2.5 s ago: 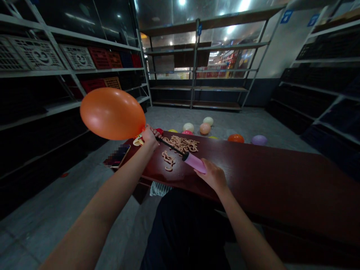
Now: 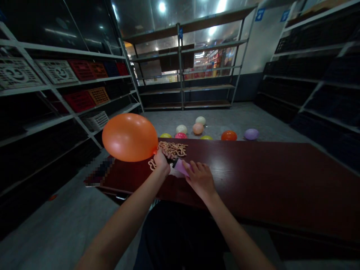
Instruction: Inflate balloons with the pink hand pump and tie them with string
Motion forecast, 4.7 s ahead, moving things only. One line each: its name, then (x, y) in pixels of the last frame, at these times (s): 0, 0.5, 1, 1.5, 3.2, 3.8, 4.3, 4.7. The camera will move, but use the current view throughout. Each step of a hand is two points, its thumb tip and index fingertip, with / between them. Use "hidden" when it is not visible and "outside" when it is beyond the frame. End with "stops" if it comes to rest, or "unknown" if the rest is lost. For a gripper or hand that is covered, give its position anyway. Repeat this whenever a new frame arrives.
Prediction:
orange balloon: (130, 137) (115, 154) (99, 138) (79, 119) (203, 109) (187, 115) (187, 109) (198, 114)
pink hand pump: (182, 167) (184, 167) (184, 166) (184, 167) (193, 173) stops
right hand: (189, 173)/(183, 161) (182, 171)/(177, 160) (183, 168)/(183, 156) (182, 167)/(181, 156) (191, 144)/(186, 138) (188, 130)/(189, 133) (188, 126)/(190, 129) (196, 117)/(197, 120)

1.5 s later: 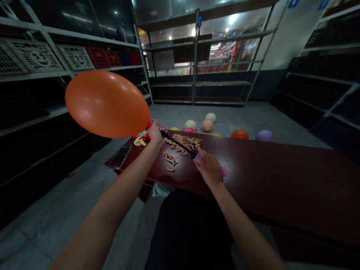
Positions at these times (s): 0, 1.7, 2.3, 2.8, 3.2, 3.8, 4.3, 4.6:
orange balloon: (107, 104) (224, 104) (206, 109) (207, 103) (218, 108) (211, 109) (209, 109) (199, 111)
pink hand pump: (201, 160) (208, 166) stops
short beige string: hidden hidden hidden hidden hidden (200, 130) (205, 117) (206, 120)
right hand: (197, 159)/(198, 149) (207, 138)/(202, 132) (205, 125)/(205, 128) (206, 120)/(208, 124) (216, 111)/(216, 115) (211, 111)/(211, 116) (208, 114)/(208, 118) (200, 119)/(200, 121)

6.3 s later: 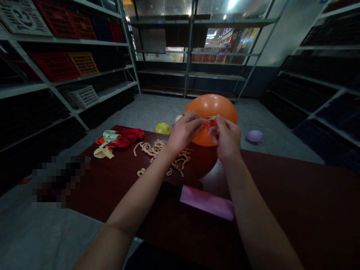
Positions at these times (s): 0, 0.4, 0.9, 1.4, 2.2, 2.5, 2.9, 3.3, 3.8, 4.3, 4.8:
orange balloon: (210, 118) (200, 119) (221, 109) (222, 110) (202, 107) (209, 111) (206, 114) (208, 118) (208, 118) (211, 121) (211, 121)
short beige string: (211, 119) (199, 122) (205, 122) (210, 119) (215, 125) (212, 128) (201, 127) (201, 128) (204, 130) (199, 123) (203, 117)
left hand: (205, 125)/(209, 125) (198, 111)/(196, 114) (203, 115)/(203, 115) (201, 112)/(201, 115) (211, 126)/(211, 128) (207, 129)/(207, 126) (202, 116)/(197, 120) (205, 116)/(197, 122) (212, 121)/(203, 124) (207, 113)/(208, 118) (203, 108)/(204, 118)
right hand: (217, 111)/(208, 120) (199, 124)/(200, 133) (191, 131)/(195, 136) (214, 117)/(213, 129) (215, 123)/(223, 132) (211, 125)/(218, 133) (211, 119)/(205, 125) (201, 125)/(202, 127) (206, 122)/(203, 126) (195, 125)/(195, 124) (202, 120)/(203, 123)

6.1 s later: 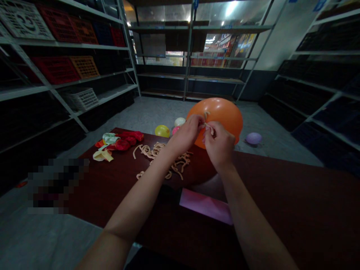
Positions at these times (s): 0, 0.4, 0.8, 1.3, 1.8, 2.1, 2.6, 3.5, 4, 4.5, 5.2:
orange balloon: (214, 122) (214, 110) (214, 119) (208, 116) (206, 116) (210, 122) (200, 114) (202, 120) (217, 120) (226, 102) (209, 96)
short beige string: (206, 120) (205, 118) (203, 121) (204, 124) (202, 122) (205, 120) (209, 119) (204, 118) (200, 120) (203, 118) (189, 120)
left hand: (203, 125)/(203, 123) (203, 125)/(204, 123) (200, 123)/(201, 124) (202, 129)/(203, 130) (197, 127)/(200, 126) (201, 127)/(204, 120) (205, 124)/(207, 123) (201, 117)/(201, 119) (193, 110)/(194, 115) (207, 117)/(206, 114) (180, 105)/(190, 114)
right hand: (208, 127)/(203, 129) (208, 127)/(204, 127) (207, 128)/(202, 128) (208, 129)/(202, 129) (203, 129)/(200, 128) (204, 125)/(204, 127) (208, 121)/(207, 122) (204, 119)/(203, 124) (203, 123)/(201, 128) (208, 120)/(207, 125) (192, 128)/(194, 133)

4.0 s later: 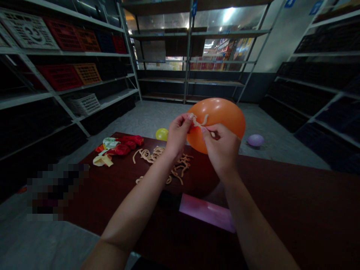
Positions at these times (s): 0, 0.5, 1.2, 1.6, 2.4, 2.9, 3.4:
orange balloon: (216, 125) (224, 107) (200, 101) (213, 104) (198, 99) hidden hidden
short beige string: (199, 124) (202, 122) (189, 124) (200, 117) (203, 116) hidden hidden
left hand: (193, 114)/(193, 120) (206, 121)/(205, 118) (179, 109)/(189, 118) (200, 116)/(200, 119) (197, 117)/(197, 122) (206, 128)/(210, 121) (173, 150)/(172, 141)
right hand: (202, 127)/(201, 132) (207, 124)/(207, 129) (192, 132)/(194, 137) (203, 124)/(204, 128) (204, 125)/(204, 127) (238, 119)/(232, 118) (224, 134)/(218, 135)

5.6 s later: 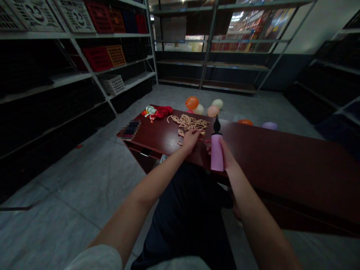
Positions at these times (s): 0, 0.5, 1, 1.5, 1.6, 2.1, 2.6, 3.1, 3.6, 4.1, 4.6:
pink hand pump: (217, 149) (218, 150) (218, 151) (217, 153) (217, 154) (216, 156) stops
pale yellow balloon: hidden (200, 136) (201, 136) (199, 132) (196, 125) (195, 114) (196, 114) (200, 118) (200, 118) (194, 124) (191, 123)
right hand: (219, 136)/(209, 141) (219, 139)/(209, 141) (220, 140)/(212, 142) (218, 142)/(208, 141) (217, 142)/(206, 141) (215, 145)/(203, 146) (215, 145)/(203, 145) (215, 145)/(203, 145) (214, 143)/(203, 146) (211, 144)/(203, 148) (209, 145)/(202, 150)

